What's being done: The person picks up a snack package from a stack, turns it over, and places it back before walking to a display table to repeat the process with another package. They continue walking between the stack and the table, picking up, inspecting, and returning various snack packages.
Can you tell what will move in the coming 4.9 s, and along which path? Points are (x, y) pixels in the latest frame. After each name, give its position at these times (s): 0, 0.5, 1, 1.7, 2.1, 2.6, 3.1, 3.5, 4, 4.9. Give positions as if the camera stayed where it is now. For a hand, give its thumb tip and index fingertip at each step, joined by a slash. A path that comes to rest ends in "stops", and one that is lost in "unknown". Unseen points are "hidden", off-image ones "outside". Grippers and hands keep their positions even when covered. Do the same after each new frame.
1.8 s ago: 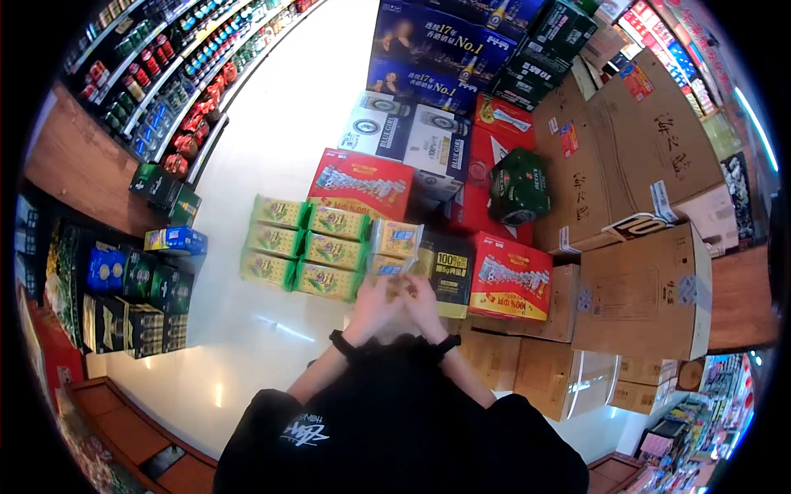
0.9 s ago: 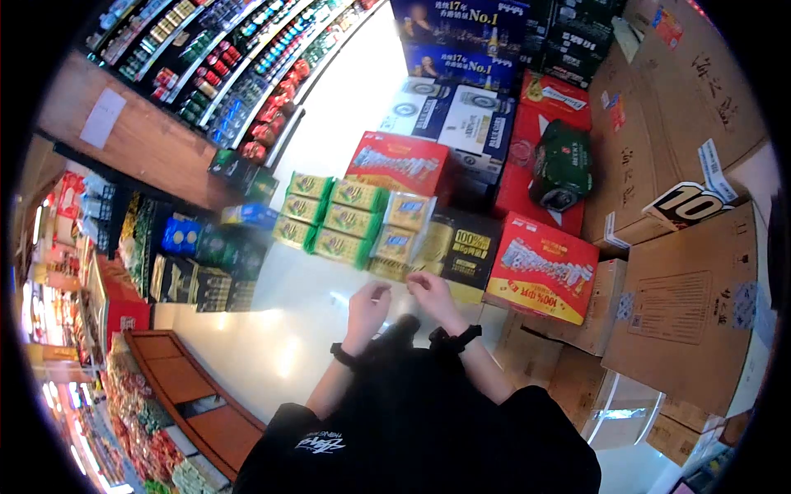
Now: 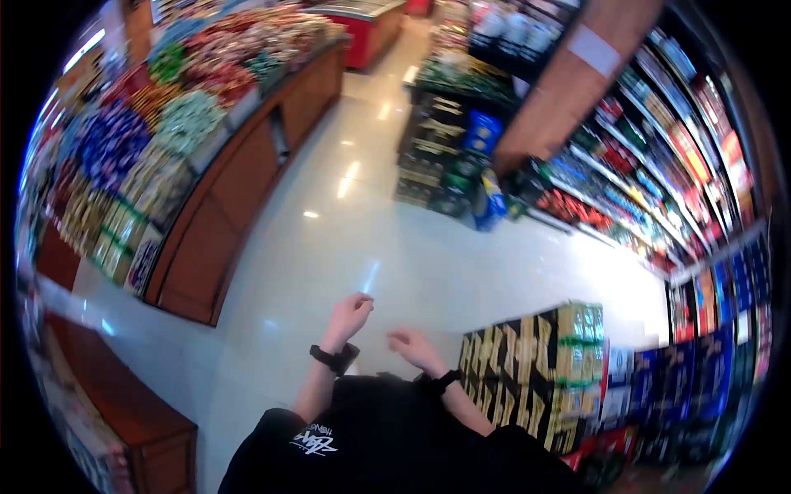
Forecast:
yellow cracker packet with blue label: hidden hidden (145, 205) (145, 205) (145, 205) (145, 205) (145, 205) (148, 204) (142, 190) (255, 233)
left hand: (368, 301)/(370, 297) (265, 309)/(269, 307) (245, 256)/(248, 258) (206, 241)/(210, 241) (171, 227)/(173, 226) (159, 217)/(152, 216) (156, 211)/(142, 216) (154, 212)/(146, 222) (142, 200)/(142, 197) (251, 235)/(262, 230)
right hand: (390, 340)/(388, 334) (310, 309)/(309, 306) (277, 232)/(275, 236) (223, 218)/(224, 222) (191, 209)/(193, 213) (170, 201)/(169, 201) (152, 194)/(152, 194) (152, 194)/(153, 192) (148, 185)/(152, 181) (265, 248)/(282, 240)

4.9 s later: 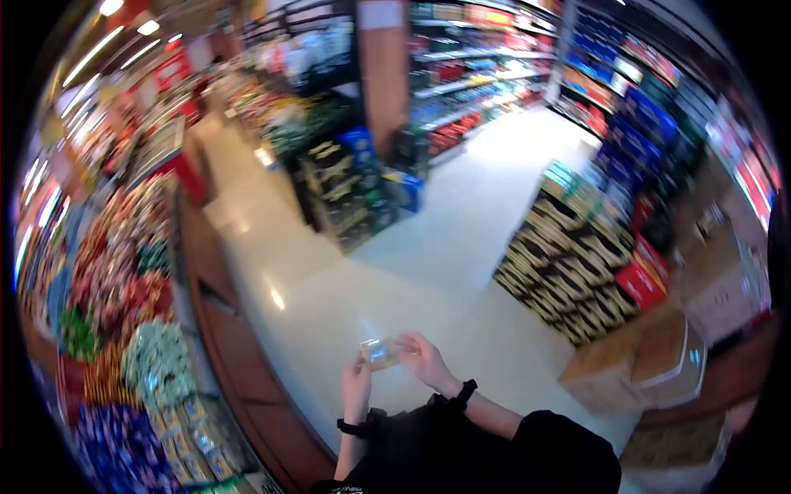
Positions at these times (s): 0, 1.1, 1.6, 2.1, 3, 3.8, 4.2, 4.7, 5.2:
yellow cracker packet with blue label: (378, 353) (570, 256) (606, 228) (611, 211) stops
left hand: (367, 364)/(365, 352) (557, 255)/(560, 249) (593, 235)/(595, 224) (608, 223)/(607, 208) (606, 225)/(606, 213) (561, 210)/(562, 204) (462, 258)/(458, 248) (398, 350)/(387, 341) (331, 389)/(323, 385)
right hand: (400, 350)/(399, 332) (580, 272)/(583, 265) (609, 239)/(613, 236) (615, 221)/(616, 217) (612, 223)/(612, 220) (573, 213)/(572, 211) (493, 252)/(489, 252) (418, 306)/(415, 310) (320, 335)/(320, 340)

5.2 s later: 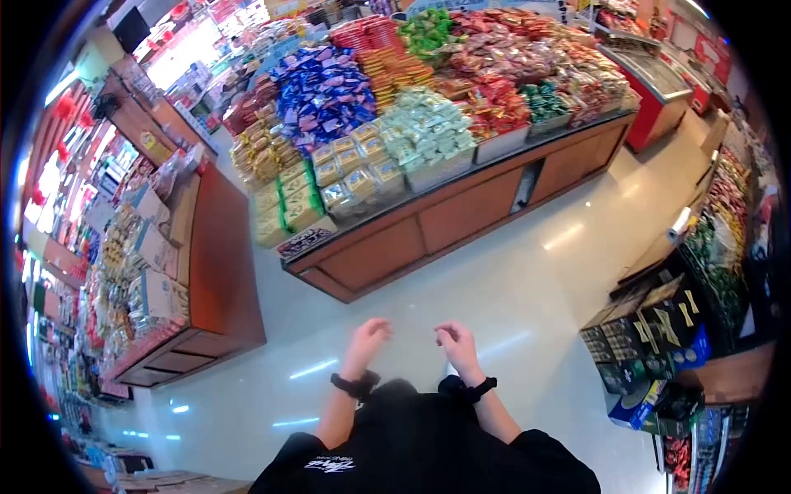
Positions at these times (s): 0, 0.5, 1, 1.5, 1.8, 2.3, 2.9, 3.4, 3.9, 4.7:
yellow cracker packet with blue label: (360, 182) (360, 182) (360, 182) (357, 182) (374, 190) (488, 324) outside outside outside outside
left hand: (380, 329)/(388, 321) (353, 265)/(359, 257) (343, 203)/(343, 195) (344, 191)/(346, 187) (357, 198)/(363, 192) (464, 306)/(481, 308) (462, 485)/(473, 493) outside outside outside
right hand: (439, 328)/(436, 326) (408, 260)/(407, 259) (362, 188)/(369, 176) (358, 181)/(366, 173) (378, 189)/(381, 183) (488, 349)/(499, 340) outside outside outside outside

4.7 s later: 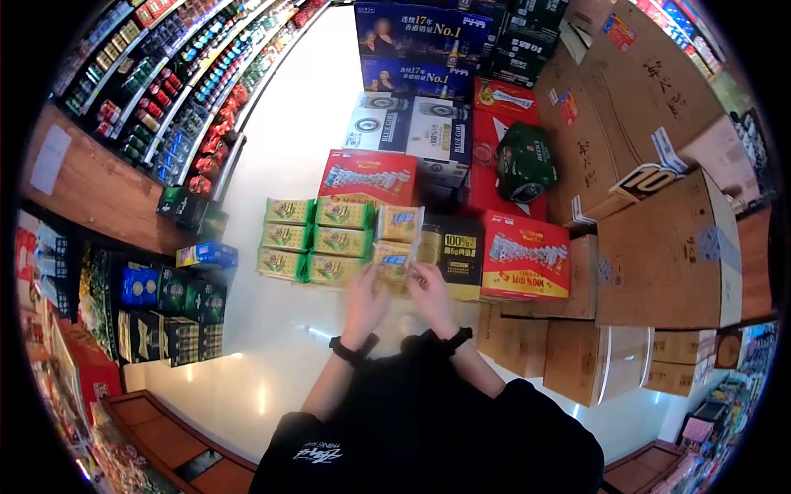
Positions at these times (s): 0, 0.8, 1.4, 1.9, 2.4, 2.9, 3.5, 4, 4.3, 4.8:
left hand: (381, 283)/(376, 259) (375, 279)/(365, 264) (252, 423)/(254, 414) outside outside outside outside outside outside outside
right hand: (409, 277)/(410, 262) (416, 279)/(418, 259) (293, 420)/(287, 416) (282, 491)/(282, 490) outside outside outside outside outside outside

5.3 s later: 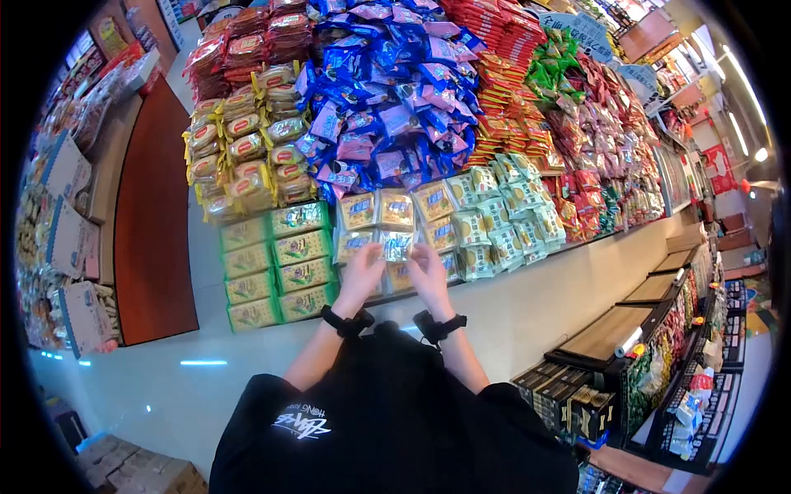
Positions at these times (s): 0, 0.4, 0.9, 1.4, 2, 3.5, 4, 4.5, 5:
yellow cracker packet with blue label: (395, 247) (396, 263) (427, 313) (466, 437) outside outside outside outside outside
left hand: (381, 257)/(378, 242) (375, 262)/(378, 255) (404, 312)/(412, 302) (447, 443)/(469, 435) outside outside outside outside outside
right hand: (406, 259)/(416, 243) (409, 275)/(412, 264) (435, 342)/(442, 328) (448, 464)/(469, 459) outside outside outside outside outside

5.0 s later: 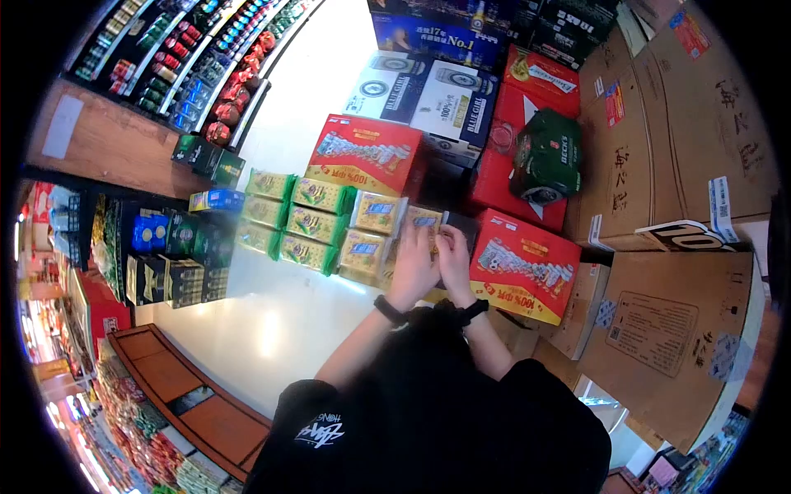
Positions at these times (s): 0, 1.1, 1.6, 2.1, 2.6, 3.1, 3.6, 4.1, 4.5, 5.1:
left hand: (438, 249)/(425, 221) (260, 440)/(256, 430) (245, 455)/(244, 449) (233, 468)/(232, 463) outside outside outside outside outside outside
right hand: (438, 234)/(442, 225) (252, 428)/(252, 427) (225, 448)/(227, 449) (205, 444)/(208, 445) (215, 489)/(217, 489) outside outside outside outside outside

